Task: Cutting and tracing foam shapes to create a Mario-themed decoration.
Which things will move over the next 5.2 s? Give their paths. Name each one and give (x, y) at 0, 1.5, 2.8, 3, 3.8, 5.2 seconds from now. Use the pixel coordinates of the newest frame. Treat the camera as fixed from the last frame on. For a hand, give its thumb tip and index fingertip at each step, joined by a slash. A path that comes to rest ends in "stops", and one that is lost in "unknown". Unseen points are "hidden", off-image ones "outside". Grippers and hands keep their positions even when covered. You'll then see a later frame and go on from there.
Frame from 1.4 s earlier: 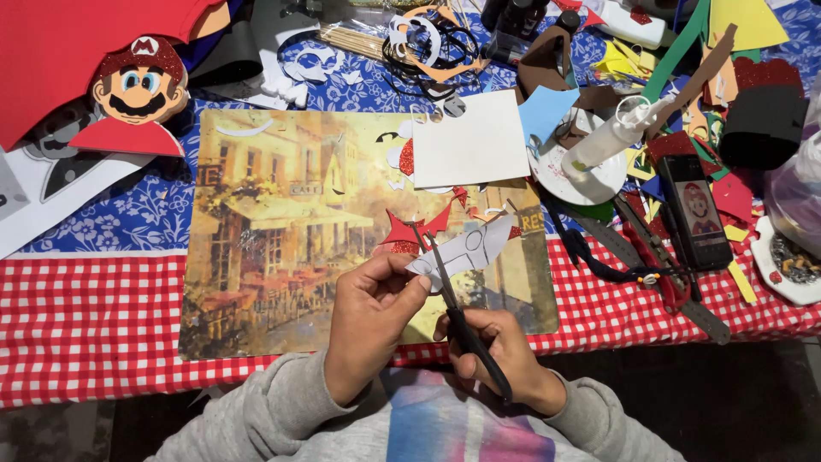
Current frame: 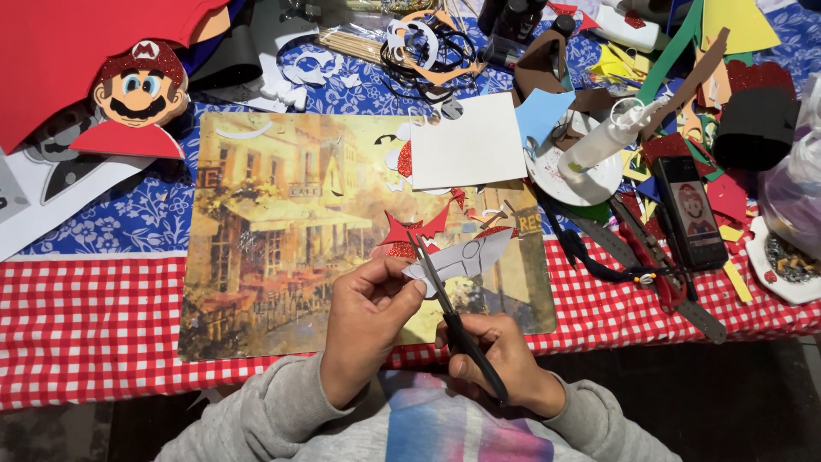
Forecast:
white paper template: (458, 259) (454, 258) (427, 257) (425, 256) (424, 258) (425, 264)
left hand: (421, 285)/(421, 281) (422, 288)/(423, 278) (433, 294)/(430, 300) (433, 294)/(431, 298) (434, 295)/(434, 297) (427, 285)/(414, 298)

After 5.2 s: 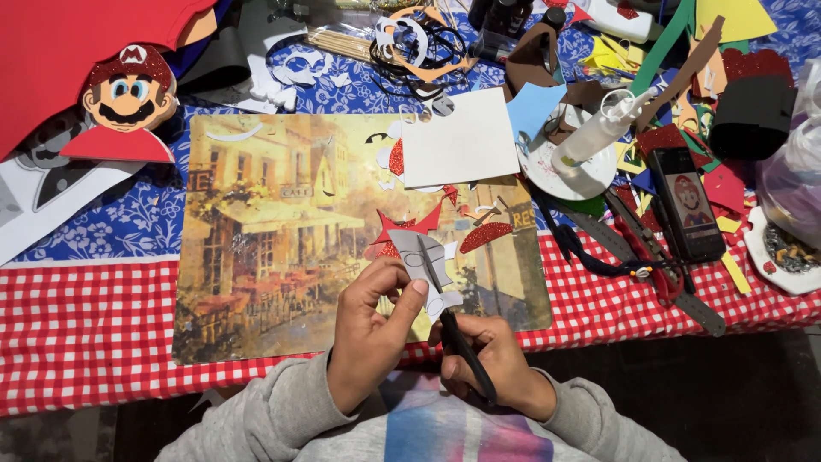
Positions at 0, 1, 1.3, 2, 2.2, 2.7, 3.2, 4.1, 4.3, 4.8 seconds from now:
white paper template: (421, 266) (419, 272) (419, 273) (419, 274) (421, 277) (426, 290) (431, 291) stops
left hand: (423, 286)/(411, 300) (417, 276)/(419, 273) (419, 278)/(421, 276) (417, 281)/(419, 283) (419, 283)/(424, 278) (430, 294)/(437, 288) (443, 303)/(448, 308) (440, 300)/(441, 319) (440, 302)/(445, 315) (442, 303)/(437, 326)
right hand: (447, 367)/(436, 347) (454, 367)/(439, 360) (452, 367)/(438, 358) (452, 367)/(441, 367) (453, 368)/(441, 366) (442, 365)/(438, 357) (441, 360)/(433, 347) stops

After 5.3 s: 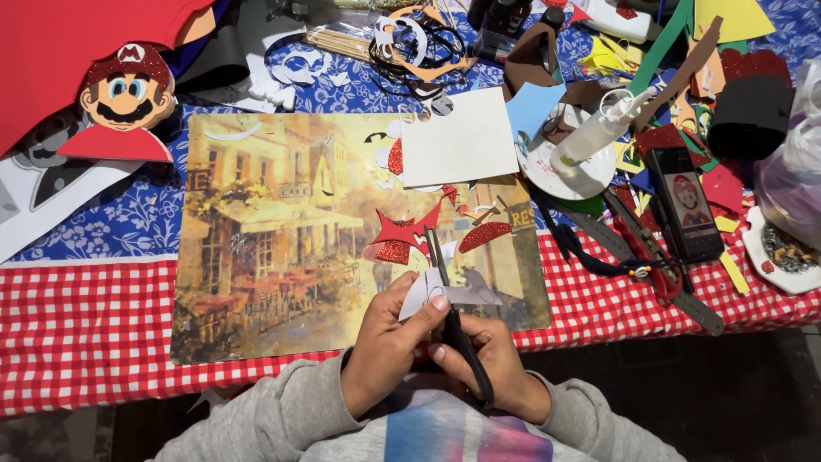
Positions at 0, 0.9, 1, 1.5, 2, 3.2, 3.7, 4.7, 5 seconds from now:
black-handled scissors: (453, 320) (503, 292) (501, 291) (496, 288) (461, 328) (459, 327) (459, 327) (454, 323) (451, 323)
white paper template: (430, 295) (418, 282) (422, 284) (422, 280) (417, 278) (420, 278) stops
left hand: (441, 300)/(444, 311) (419, 299)/(409, 275) (424, 301)/(411, 263) (421, 289)/(419, 292) (417, 282)/(413, 285) (418, 284)/(417, 287) (421, 286)/(418, 292) (426, 288)/(426, 295) (429, 289)/(425, 299)
right hand: (438, 351)/(431, 345) (481, 323)/(472, 312) (479, 322)/(469, 305) (460, 316)/(466, 290) (468, 382)/(448, 346) (459, 372)/(448, 346) (458, 371)/(445, 345) (455, 365)/(441, 352) (453, 365)/(438, 353)

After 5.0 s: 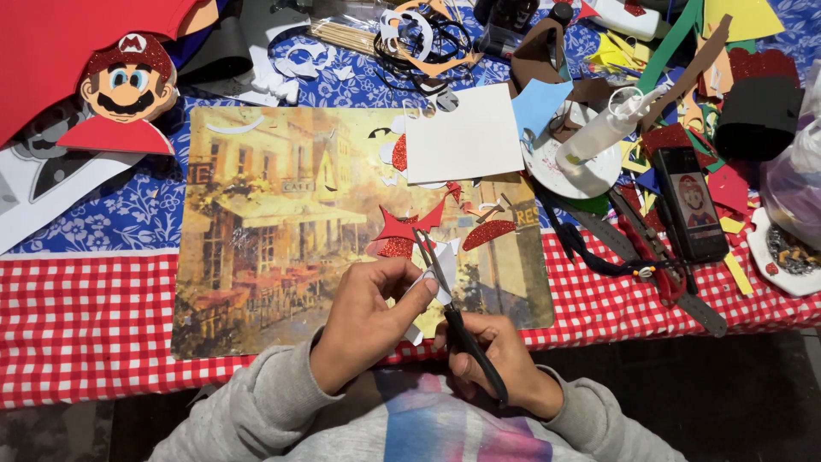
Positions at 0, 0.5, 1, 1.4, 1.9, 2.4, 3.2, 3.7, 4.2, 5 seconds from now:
black-handled scissors: (455, 320) (455, 321) (457, 320) (456, 320) (457, 320) (457, 320) (520, 265) (382, 208) (368, 182) (368, 182)
white paper template: (428, 278) (434, 285) (436, 285) (437, 286) (434, 289) (424, 293) (383, 262) (346, 258) (323, 275) (316, 267)
left hand: (434, 286)/(430, 295) (439, 288)/(434, 300) (442, 289)/(437, 303) (442, 291)/(439, 305) (442, 295)/(438, 304) (438, 292)/(432, 302) (383, 258)/(378, 247) (348, 269)/(336, 245) (336, 279)/(339, 268) (326, 269)/(329, 263)
right hand: (458, 362)/(441, 349) (453, 357)/(437, 348) (457, 359)/(437, 348) (455, 363)/(434, 341) (454, 357)/(440, 346) (460, 363)/(442, 344) (498, 306)/(527, 254) (415, 227)/(415, 197) (698, 126)/(679, 98) outside

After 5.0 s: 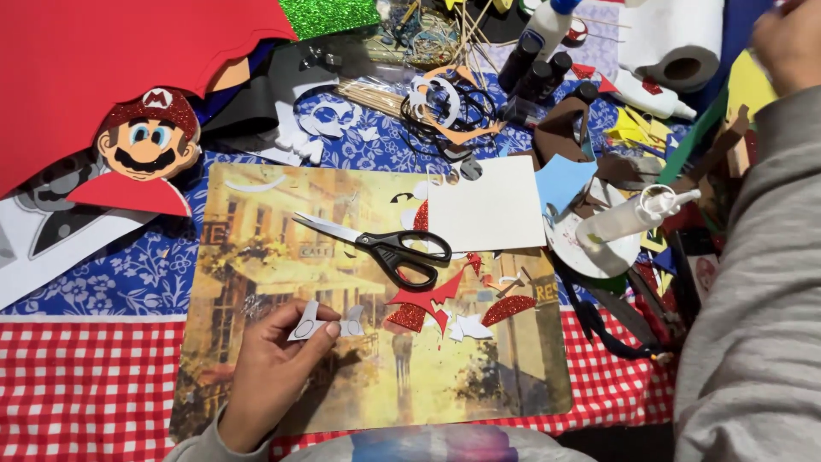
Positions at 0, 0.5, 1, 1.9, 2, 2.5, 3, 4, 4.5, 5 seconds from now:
white paper template: (322, 325) (323, 318) (315, 311) (242, 314) (230, 307) (267, 242) (390, 324) stops
dark blue foam sheet: (738, 38) (749, 63) (785, 140) (368, 287) (369, 286) (379, 275) (381, 257) stops
left hand: (332, 328)/(335, 320) (331, 323)/(335, 314) (321, 325)/(323, 317) (240, 320)/(251, 310) (232, 314)/(240, 306) (279, 251)/(288, 242) (395, 334)/(392, 310) (380, 377)/(376, 363) (397, 377)/(386, 346) (396, 377)/(387, 344)

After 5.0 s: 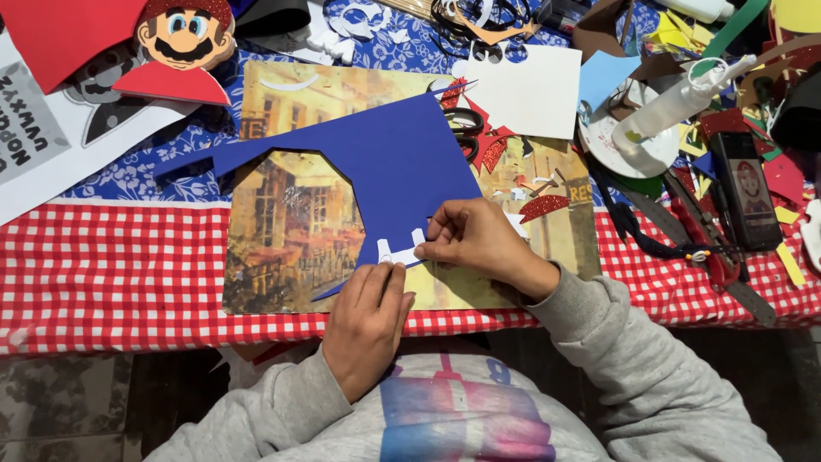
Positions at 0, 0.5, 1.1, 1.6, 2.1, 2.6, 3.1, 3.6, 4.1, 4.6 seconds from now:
left hand: (410, 299)/(400, 265) (408, 299)/(397, 266) (399, 291)/(385, 255) (397, 291)/(384, 263) (397, 292)/(387, 264) (389, 299)/(400, 262) stops
right hand: (419, 251)/(432, 242) (427, 248)/(430, 241) (423, 253)/(430, 240) (423, 255)/(429, 244) (425, 245)/(429, 242) (442, 220)/(441, 234) (421, 255)/(411, 230) (423, 259)/(422, 238) (425, 269)/(421, 243) (430, 276)/(421, 256)

